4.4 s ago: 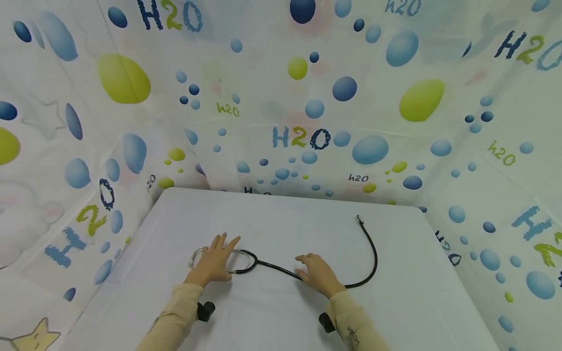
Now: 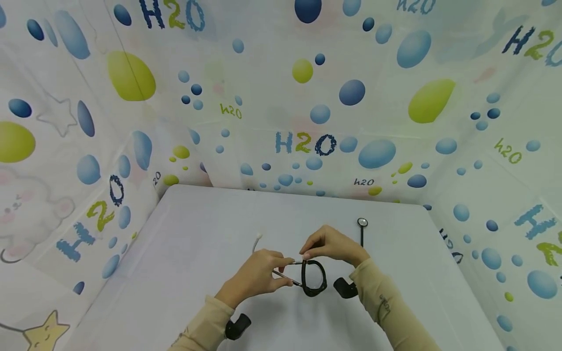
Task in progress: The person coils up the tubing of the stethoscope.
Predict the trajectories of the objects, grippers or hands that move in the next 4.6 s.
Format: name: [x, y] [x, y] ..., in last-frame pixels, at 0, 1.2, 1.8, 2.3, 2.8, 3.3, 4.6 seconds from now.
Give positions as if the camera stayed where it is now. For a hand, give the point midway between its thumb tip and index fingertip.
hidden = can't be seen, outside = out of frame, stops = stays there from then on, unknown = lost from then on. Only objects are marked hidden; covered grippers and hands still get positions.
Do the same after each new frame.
black stethoscope: [306, 276] [304, 274] [299, 279] [298, 280] [295, 263] [293, 254] [284, 248]
left hand: [287, 272] [289, 269] [285, 278] [283, 280] [277, 264] [274, 256] [268, 250]
right hand: [294, 255] [293, 253] [288, 257] [294, 253] [296, 266] [296, 269] [304, 275]

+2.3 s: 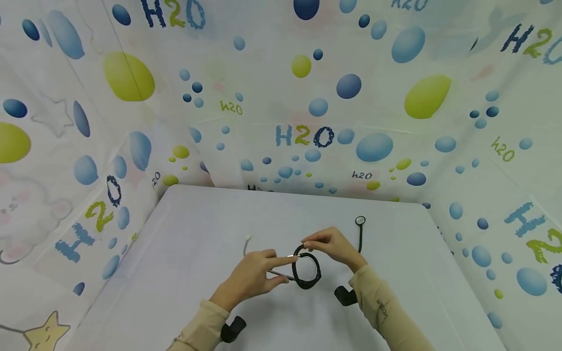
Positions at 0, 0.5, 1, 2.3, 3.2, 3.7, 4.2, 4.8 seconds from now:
black stethoscope: [300, 270] [297, 254] [295, 246] [287, 240] [304, 265] stops
left hand: [287, 270] [280, 255] [277, 248] [271, 242] [289, 263] [288, 268] stops
right hand: [296, 245] [298, 257] [298, 260] [306, 264] [293, 256] [291, 251] [293, 254] [292, 249]

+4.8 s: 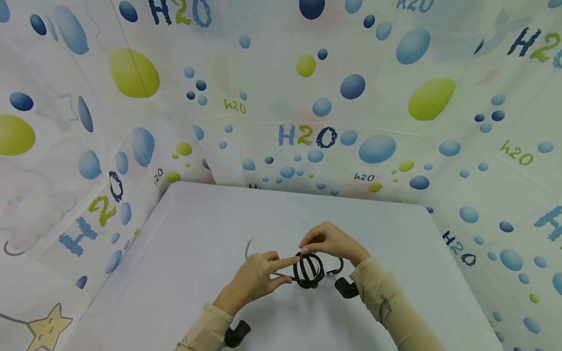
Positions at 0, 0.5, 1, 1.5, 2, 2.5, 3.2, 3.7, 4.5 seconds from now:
black stethoscope: [306, 270] [305, 271] [303, 269] [302, 269] [301, 271] [297, 257] [293, 253] [289, 251] [289, 250]
left hand: [289, 270] [287, 271] [285, 270] [285, 269] [286, 269] [282, 258] [277, 254] stops
right hand: [294, 250] [292, 252] [288, 249] [289, 250] [288, 250] [297, 247] [290, 268] [282, 275] [299, 255]

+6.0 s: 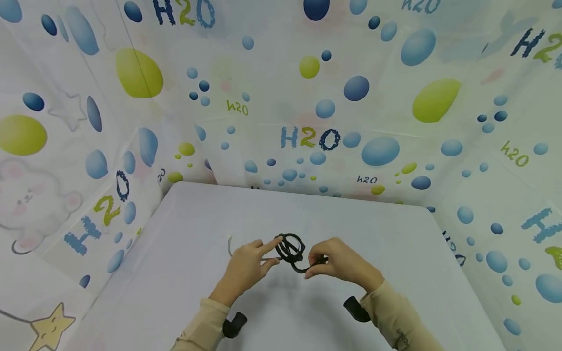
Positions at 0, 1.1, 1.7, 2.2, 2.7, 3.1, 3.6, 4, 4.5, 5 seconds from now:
black stethoscope: [289, 251] [277, 222] [288, 227] [292, 235] [299, 243] [288, 233] [293, 237] [299, 240] [285, 234] [292, 254]
left hand: [275, 250] [261, 224] [271, 232] [276, 240] [284, 240] [272, 237] [278, 238] [282, 240] [270, 231] [280, 250]
right hand: [301, 272] [303, 272] [308, 234] [299, 238] [279, 260] [304, 230] [305, 235] [300, 244] [290, 265] [297, 256]

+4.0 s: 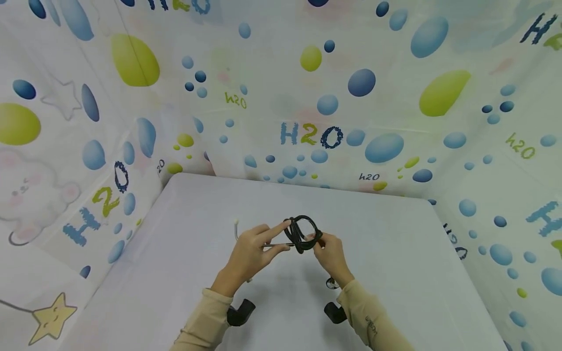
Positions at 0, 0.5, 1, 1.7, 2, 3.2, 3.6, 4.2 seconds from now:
black stethoscope: [299, 236] [285, 229] [293, 250] [303, 272] [298, 256] [287, 245] [290, 245] hidden
left hand: [283, 237] [270, 227] [281, 247] [291, 269] [283, 253] [273, 244] [276, 245] unknown
right hand: [300, 239] [291, 261] [298, 252] [300, 248] [297, 252] [291, 253] [293, 246] unknown

